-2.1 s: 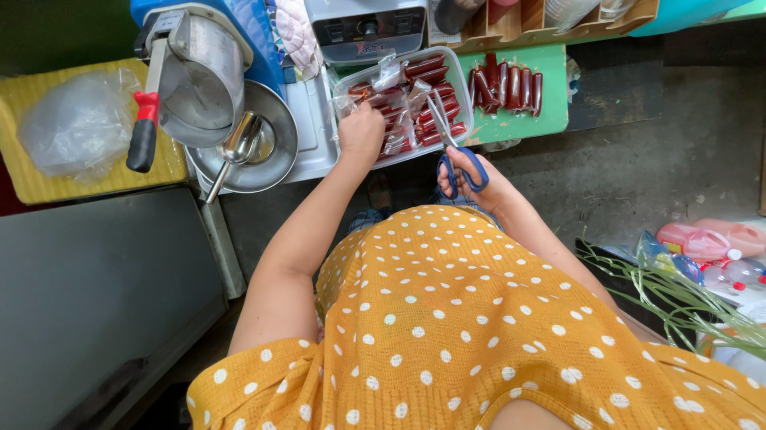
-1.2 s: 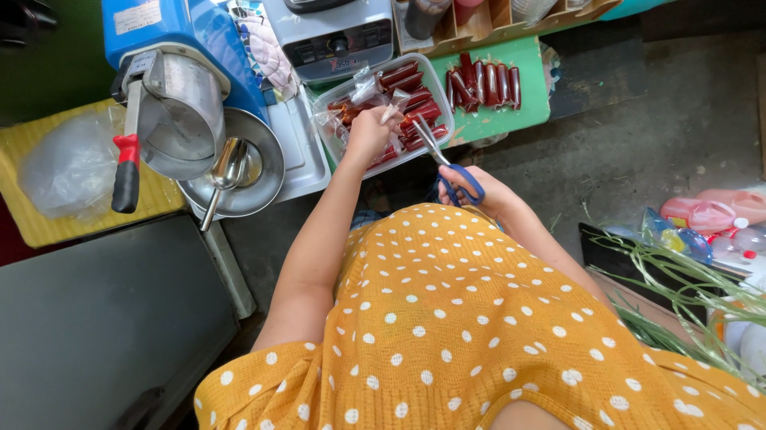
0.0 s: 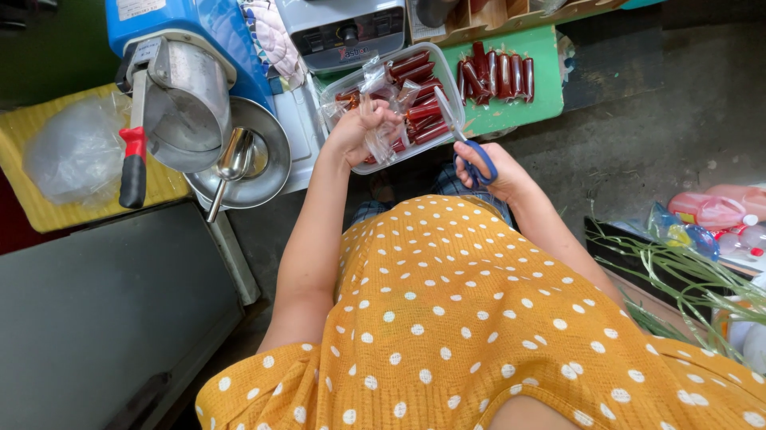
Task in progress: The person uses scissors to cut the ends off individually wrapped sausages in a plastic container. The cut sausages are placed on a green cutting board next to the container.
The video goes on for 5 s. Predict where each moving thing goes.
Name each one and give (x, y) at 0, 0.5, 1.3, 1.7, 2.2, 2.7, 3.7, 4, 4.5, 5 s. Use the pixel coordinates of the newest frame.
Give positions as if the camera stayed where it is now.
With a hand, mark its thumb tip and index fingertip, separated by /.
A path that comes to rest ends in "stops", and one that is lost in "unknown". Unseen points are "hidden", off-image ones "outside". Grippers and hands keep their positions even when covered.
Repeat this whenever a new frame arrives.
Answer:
blue-handled scissors: (462, 139) (523, 129) (567, 113) (553, 107) (558, 115) (544, 125) (529, 122) (528, 119) (520, 119) (518, 123)
left hand: (384, 109)/(385, 105) (421, 123)/(414, 110) (525, 52)/(527, 57) (481, 28)/(471, 44) (372, 112)/(374, 109) (404, 94)/(395, 90) (409, 101)/(405, 98) (381, 96)/(385, 97) (383, 115)/(379, 109) (358, 108)/(342, 91)
right hand: (452, 141)/(456, 167) (514, 132)/(505, 157) (552, 113)/(544, 136) (538, 103)/(534, 125) (546, 112)/(538, 135) (531, 125)/(528, 146) (515, 122)/(511, 145) (515, 118)/(511, 142) (506, 119)/(503, 143) (504, 124)/(502, 147)

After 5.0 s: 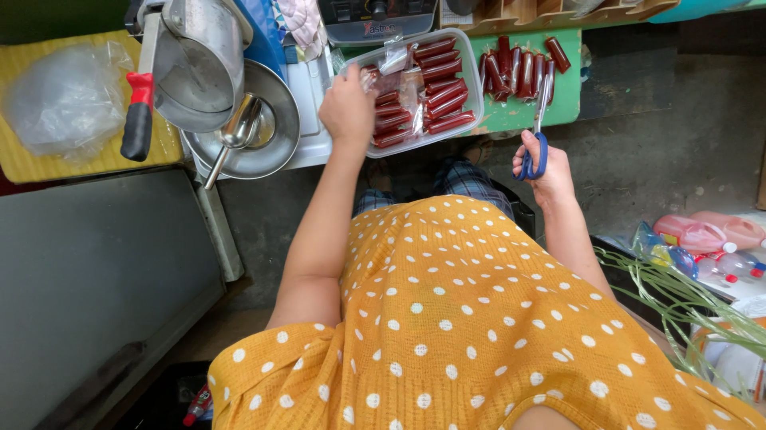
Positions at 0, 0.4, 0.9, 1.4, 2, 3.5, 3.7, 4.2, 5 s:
blue-handled scissors: (536, 129) (526, 123) (510, 131) (500, 138) (445, 145) (576, 142) (597, 131) (578, 122) (530, 119)
orange-red wrapped sausage: hidden (365, 74) (389, 72) (443, 94) (441, 94) (524, 80) (529, 69) stops
left hand: (376, 93)/(362, 74) (370, 102)/(364, 93) (391, 66)/(381, 80) (422, 93)/(419, 93) (404, 99)/(407, 101) (488, 75)/(493, 71) (513, 62)/(528, 67) outside/(483, 8) (382, 87)/(372, 87)
right hand: (522, 128)/(517, 151) (512, 124)/(507, 146) (495, 134)/(493, 155) (489, 140)/(481, 161) (439, 148)/(441, 177) (564, 141)/(554, 163) (584, 130)/(571, 153) (566, 122)/(558, 145) (517, 119)/(510, 142)

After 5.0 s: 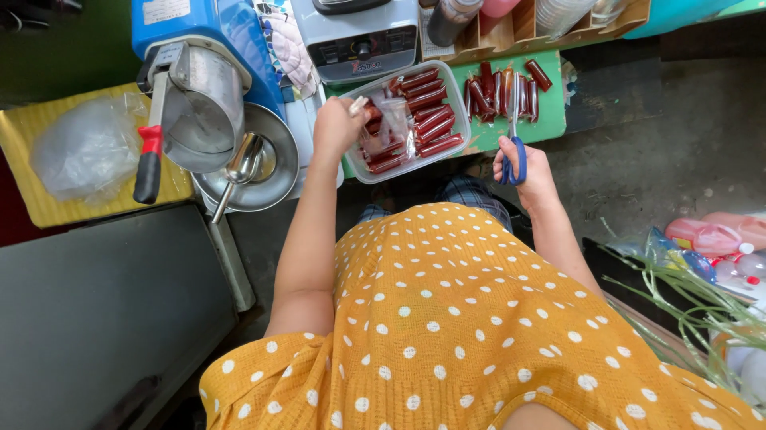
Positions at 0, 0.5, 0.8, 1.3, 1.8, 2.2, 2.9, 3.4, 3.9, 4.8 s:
blue-handled scissors: (512, 135) (495, 151) (469, 167) (433, 157) (476, 157) (511, 167) (565, 158) (579, 170) (548, 150) (496, 155)
red wrapped sausage: (371, 112) (423, 102) (432, 109) (430, 110) (431, 112) (453, 104) (498, 89) (496, 90) hidden hidden
left hand: (370, 116)/(362, 116) (421, 110)/(421, 106) (412, 121)/(414, 120) (412, 126)/(404, 124) (416, 119)/(412, 109) (420, 127)/(408, 121) (474, 83)/(472, 80) (491, 86)/(492, 80) (334, 64)/(343, 76) (366, 124)/(353, 126)
right hand: (499, 136)/(495, 157) (481, 153)/(478, 173) (458, 172)/(456, 195) (425, 161)/(432, 186) (466, 158)/(469, 182) (502, 170)/(498, 196) (553, 158)/(541, 180) (569, 168)/(558, 188) (536, 150)/(532, 170) (485, 155)/(483, 177)

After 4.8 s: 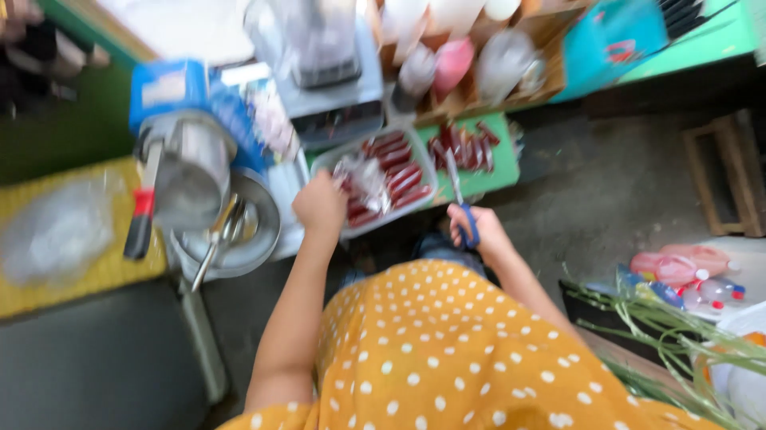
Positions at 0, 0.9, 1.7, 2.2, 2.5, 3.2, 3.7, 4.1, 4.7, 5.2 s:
blue-handled scissors: (461, 203) (440, 221) (396, 206) (408, 199) (455, 189) (514, 180) (508, 182) (453, 184) (456, 206) (450, 216)
dark red wrapped sausage: hidden (387, 176) (390, 171) (394, 170) (395, 171) (410, 158) (421, 149) stops
red wrapped sausage: hidden hidden hidden hidden hidden hidden hidden (343, 185) (401, 172) (403, 169)
clear plastic wrapper scraps: (369, 182) (369, 182) (369, 182) (369, 182) (369, 182) (369, 182) (369, 182) (369, 182) (369, 182) (377, 198)
left hand: (342, 185)/(330, 188) (373, 181)/(366, 181) (365, 180)/(362, 181) (353, 167)/(356, 169) (385, 185)/(375, 182) (426, 155)/(423, 152) (325, 133)/(336, 139) (327, 197)/(334, 197) (388, 177)/(389, 170) (384, 180)/(387, 172)
right hand: (451, 204)/(453, 223) (430, 225)/(437, 241) (390, 209)/(398, 234) (403, 203)/(412, 226) (448, 192)/(448, 215) (505, 181)/(501, 203) (499, 185)/(500, 203) (445, 190)/(448, 209) (448, 214)/(451, 234) (443, 222)/(445, 242)

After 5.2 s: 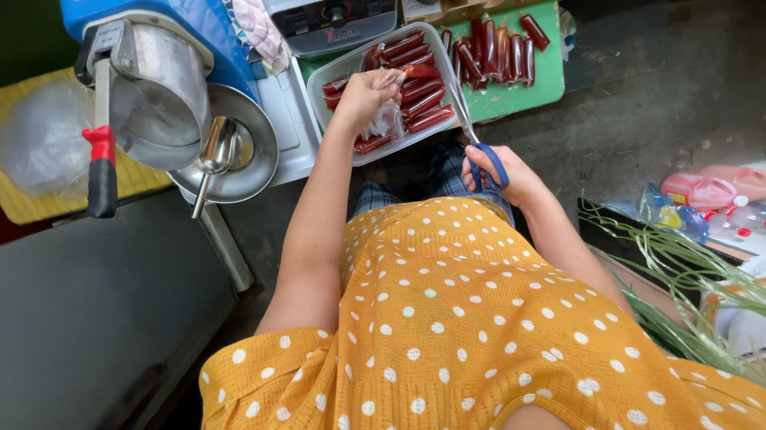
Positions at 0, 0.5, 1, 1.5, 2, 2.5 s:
blue-handled scissors: (473, 140) (430, 118) (443, 109) (522, 101) (513, 111) (471, 122)
clear plastic wrapper scraps: (385, 117) (390, 116) (386, 107) (394, 109) (402, 111) (381, 108)
left hand: (396, 86)/(401, 75) (395, 81)/(396, 77) (375, 85)/(378, 68) (412, 75)/(397, 75) (387, 59)/(405, 60) (315, 57)/(324, 70)
right hand: (464, 147)/(463, 170) (422, 126)/(435, 153) (433, 116)/(446, 143) (510, 104)/(501, 133) (501, 115)/(496, 142) (458, 119)/(458, 146)

